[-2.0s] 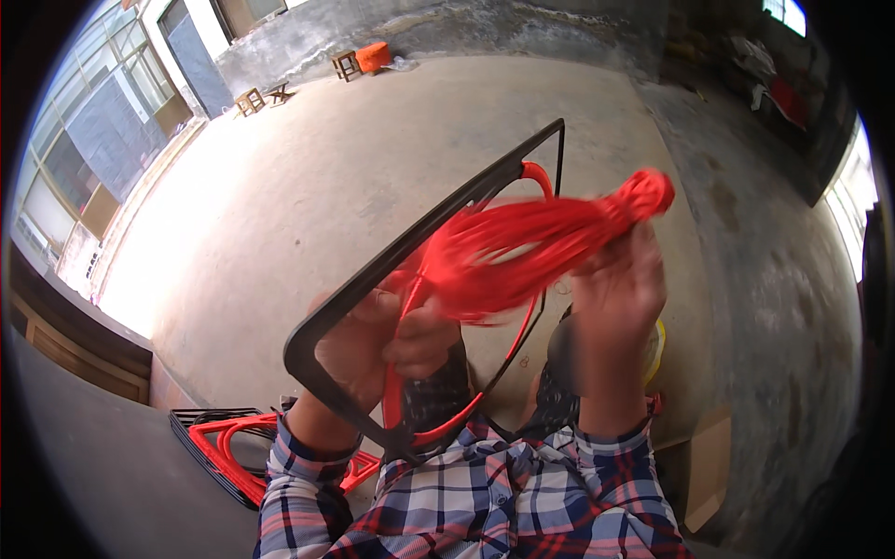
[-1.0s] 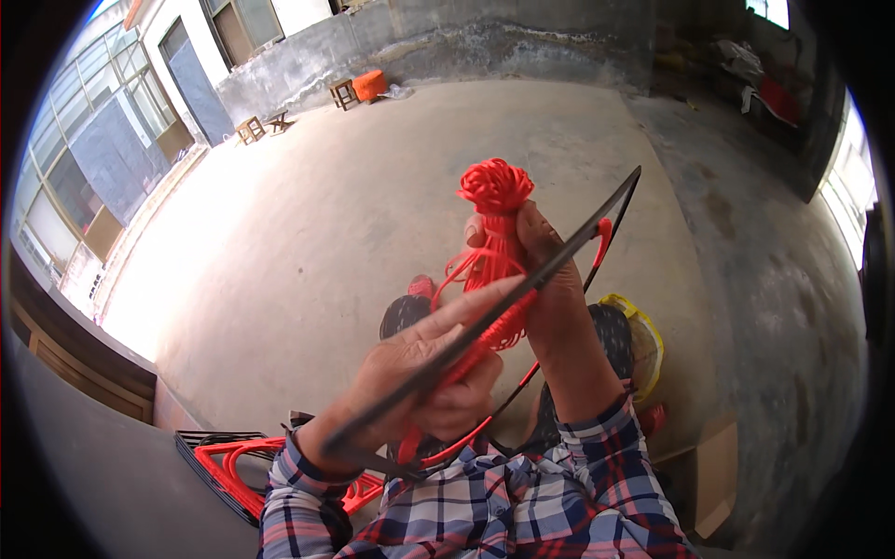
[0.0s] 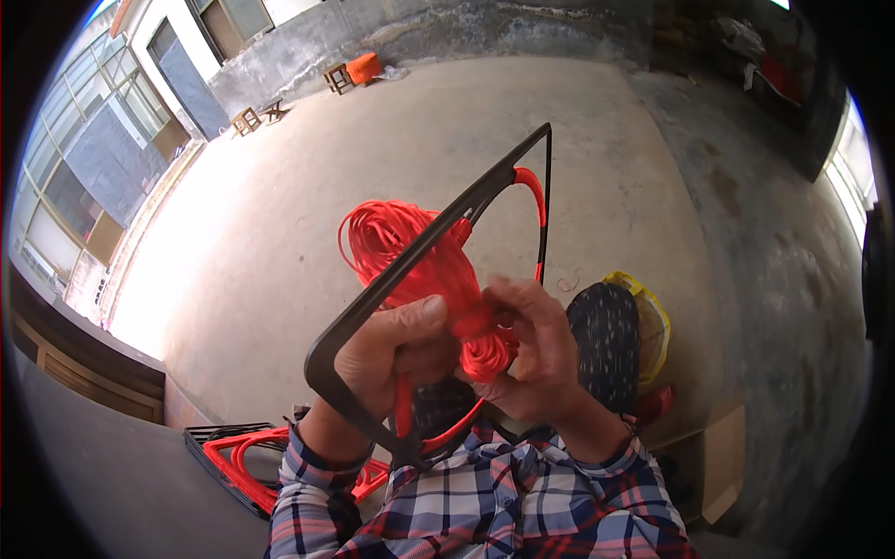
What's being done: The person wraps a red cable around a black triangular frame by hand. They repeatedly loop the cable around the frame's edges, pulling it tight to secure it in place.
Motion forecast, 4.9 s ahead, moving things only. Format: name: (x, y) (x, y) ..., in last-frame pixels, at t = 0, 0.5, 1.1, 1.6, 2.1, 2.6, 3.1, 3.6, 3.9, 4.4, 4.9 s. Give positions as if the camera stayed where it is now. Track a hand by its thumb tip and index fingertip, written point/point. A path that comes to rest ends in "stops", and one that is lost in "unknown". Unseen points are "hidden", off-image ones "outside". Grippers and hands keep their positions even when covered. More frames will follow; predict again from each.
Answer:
black metal frame with red-wrapped ring: (441, 293) (444, 302) (434, 288) (445, 294) (527, 351) (440, 299) (444, 301) (469, 284) (483, 278) (458, 280) (468, 289)
bundle of red cord: (436, 286) (627, 230) (486, 340) (495, 315) (470, 335) (405, 294) (613, 286) (525, 287) (528, 289) (534, 303) (504, 279)
left hand: (432, 293)/(440, 314) (395, 314)/(436, 343) (385, 270)/(452, 262) (413, 291)/(469, 256) (411, 283)/(538, 335) (432, 304)/(462, 248) (436, 310)/(467, 265) (428, 269)/(473, 265) (446, 272)/(476, 244) (411, 265)/(457, 240) (437, 274)/(484, 259)
right hand: (469, 364)/(485, 281) (692, 202)/(665, 184) (466, 313)/(465, 307) (479, 283)/(475, 287) (491, 274)/(448, 281) (481, 337)/(486, 255) (703, 236)/(659, 197) (509, 240)/(501, 238) (515, 238)/(500, 238) (531, 251)/(525, 267) (523, 256)/(496, 233)

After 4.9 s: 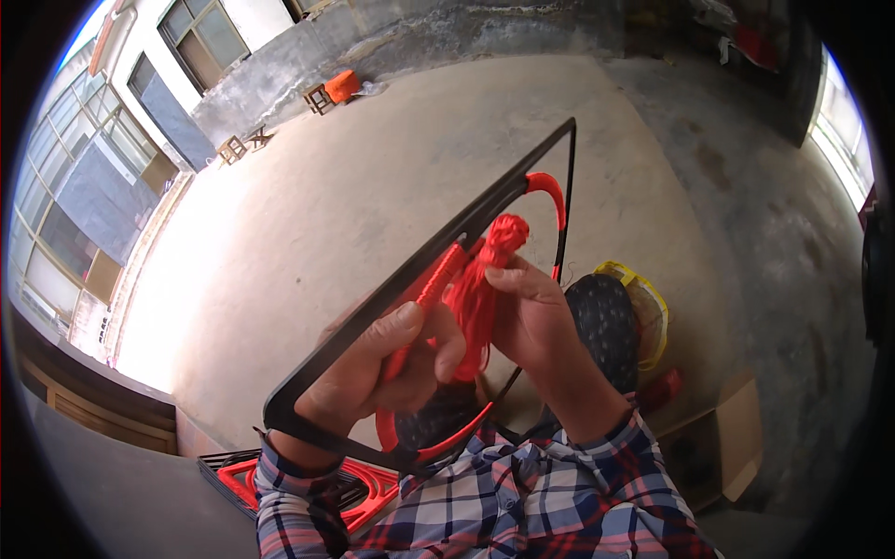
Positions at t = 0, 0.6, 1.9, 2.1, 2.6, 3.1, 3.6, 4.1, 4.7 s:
black metal frame with red-wrapped ring: (441, 300) (489, 334) (411, 306) (407, 314) (372, 321) (359, 331) (455, 348) (464, 368) (394, 327)
bundle of red cord: (482, 286) (412, 320) (528, 301) (562, 250) (518, 350) (492, 362) (452, 247) (433, 348) (453, 311)
left hand: (405, 289)/(457, 269) (407, 277)/(512, 317) (373, 290)/(405, 309) (368, 297)/(409, 283) (320, 295)/(370, 271) (310, 310)/(383, 281) (368, 308)/(492, 292) (388, 346)/(477, 312) (358, 319)/(406, 285)
right hand: (498, 262)/(471, 242) (436, 274)/(391, 274) (597, 263)/(575, 229) (629, 247)/(614, 215) (505, 322)/(506, 313) (478, 360)/(493, 339) (455, 215)/(425, 211) (422, 272)/(396, 233) (537, 333)/(538, 259)

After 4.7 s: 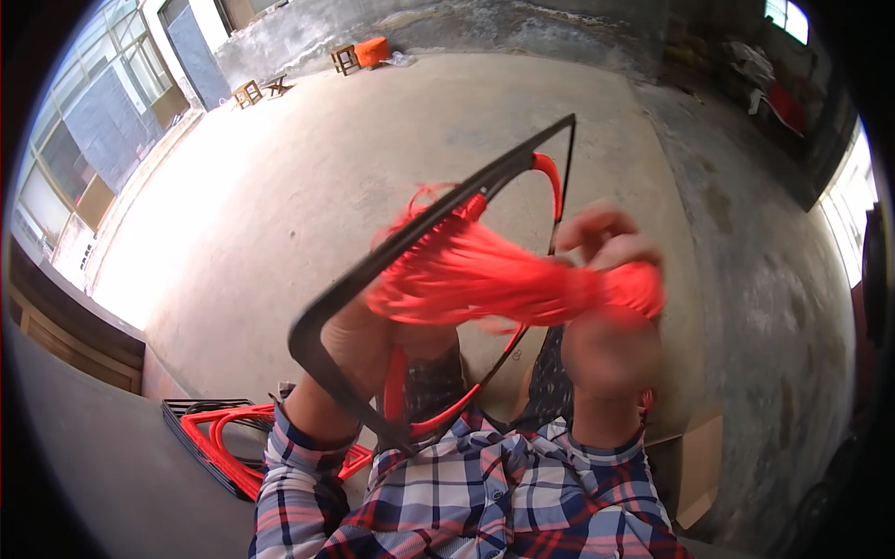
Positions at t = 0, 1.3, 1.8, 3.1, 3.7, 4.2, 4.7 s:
black metal frame with red-wrapped ring: (441, 286) (445, 266) (447, 271) (619, 357) (575, 312) (514, 291) (441, 289)
bundle of red cord: (510, 279) (503, 276) (485, 298) (556, 387) (505, 330) (496, 298) (678, 307)
left hand: (408, 270)/(457, 245) (386, 263)/(432, 224) (402, 262)/(449, 240) (501, 302)/(578, 374) (478, 358)/(527, 348) (494, 327)/(515, 271) (404, 252)/(449, 237)
right hand: (593, 316)/(602, 245) (484, 230)/(474, 244) (468, 252)/(464, 261) (597, 366)/(539, 361) (523, 259)/(502, 220) (558, 352)/(577, 281) (694, 265)/(686, 272)

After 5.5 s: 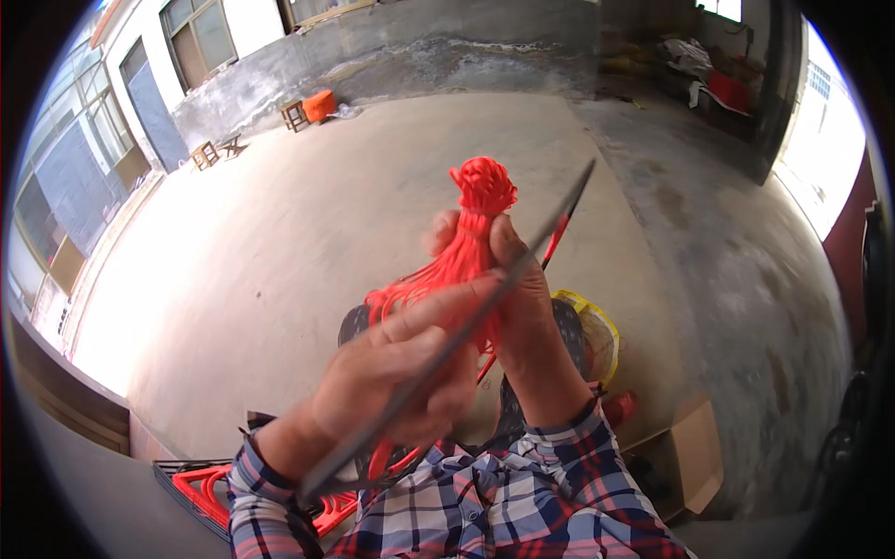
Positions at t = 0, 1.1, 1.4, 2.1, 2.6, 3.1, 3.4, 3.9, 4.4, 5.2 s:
black metal frame with red-wrapped ring: (454, 342) (460, 315) (455, 320) (447, 337) (441, 346) stops
bundle of red cord: (461, 259) (436, 320) (467, 335) (564, 370) (549, 376) stops
left hand: (431, 322)/(494, 291) (444, 317)/(458, 298) (476, 339)/(486, 336) (495, 397)/(505, 358) (483, 380)/(497, 371) (497, 371)/(510, 374) stops
right hand: (498, 230)/(454, 224) (478, 379)/(490, 321) (497, 373)/(500, 341) (556, 355)/(550, 354) (527, 370)/(534, 372) stops

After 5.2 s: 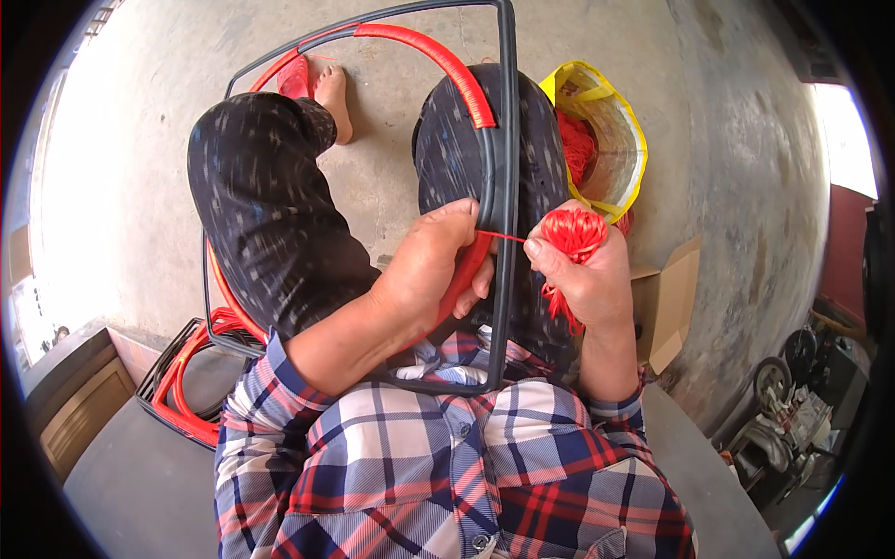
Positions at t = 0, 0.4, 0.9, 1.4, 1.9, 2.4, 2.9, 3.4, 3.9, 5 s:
black metal frame with red-wrapped ring: (358, 193) (358, 192) (355, 201) (352, 206) (353, 204) (352, 204) (338, 214) (333, 219) (337, 219) (344, 221)
bundle of red cord: (571, 257) (572, 260) (575, 258) (575, 255) (575, 256) (597, 261) (615, 265) (608, 210) (483, 180) (642, 295)
left hand: (469, 226)/(489, 240) (473, 225)/(487, 239) (462, 229)/(482, 239) (476, 236)/(486, 245) (483, 271)/(500, 243) (478, 265)/(499, 241) (463, 214)/(467, 245) (454, 236)/(454, 254) (469, 241)/(465, 227) (470, 234)/(472, 259)

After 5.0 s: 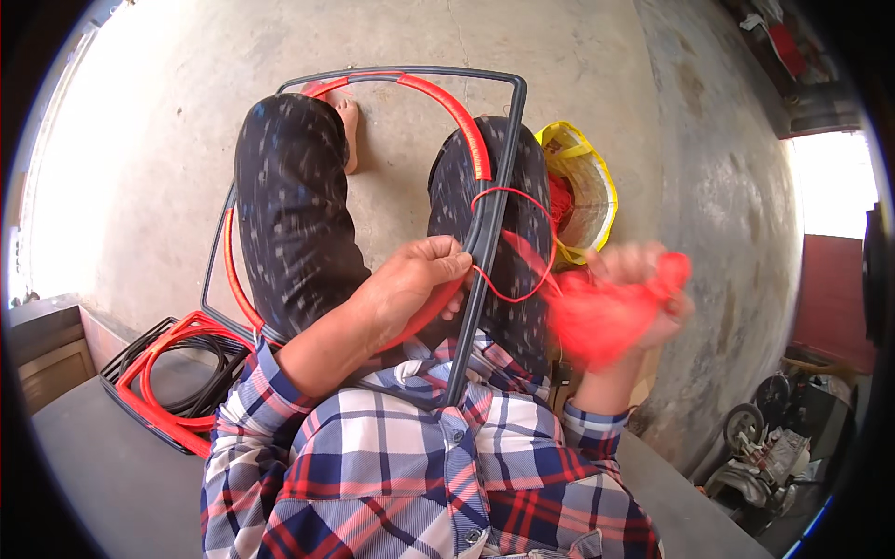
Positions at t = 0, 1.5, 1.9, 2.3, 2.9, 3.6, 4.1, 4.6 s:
black metal frame with red-wrapped ring: (364, 226) (361, 230) (364, 233) (364, 234) (382, 223) (359, 222) (348, 220) (344, 216)
bundle of red cord: (615, 310) (517, 294) (560, 294) (561, 296) (572, 311) (558, 307) (623, 279) (514, 345)
left hand: (471, 254)/(470, 275) (464, 253)/(463, 261) (462, 254)/(460, 269) (460, 260)/(461, 273) (475, 317)/(483, 322) (471, 293)/(478, 298) (464, 268)/(473, 280) (416, 212)/(461, 237)
right hand: (681, 299)/(655, 275) (502, 278)/(511, 267) (566, 268)/(565, 244) (551, 274)/(552, 256) (574, 294)/(578, 268) (539, 291)/(545, 270) (639, 251)/(635, 246) (531, 346)/(525, 312)

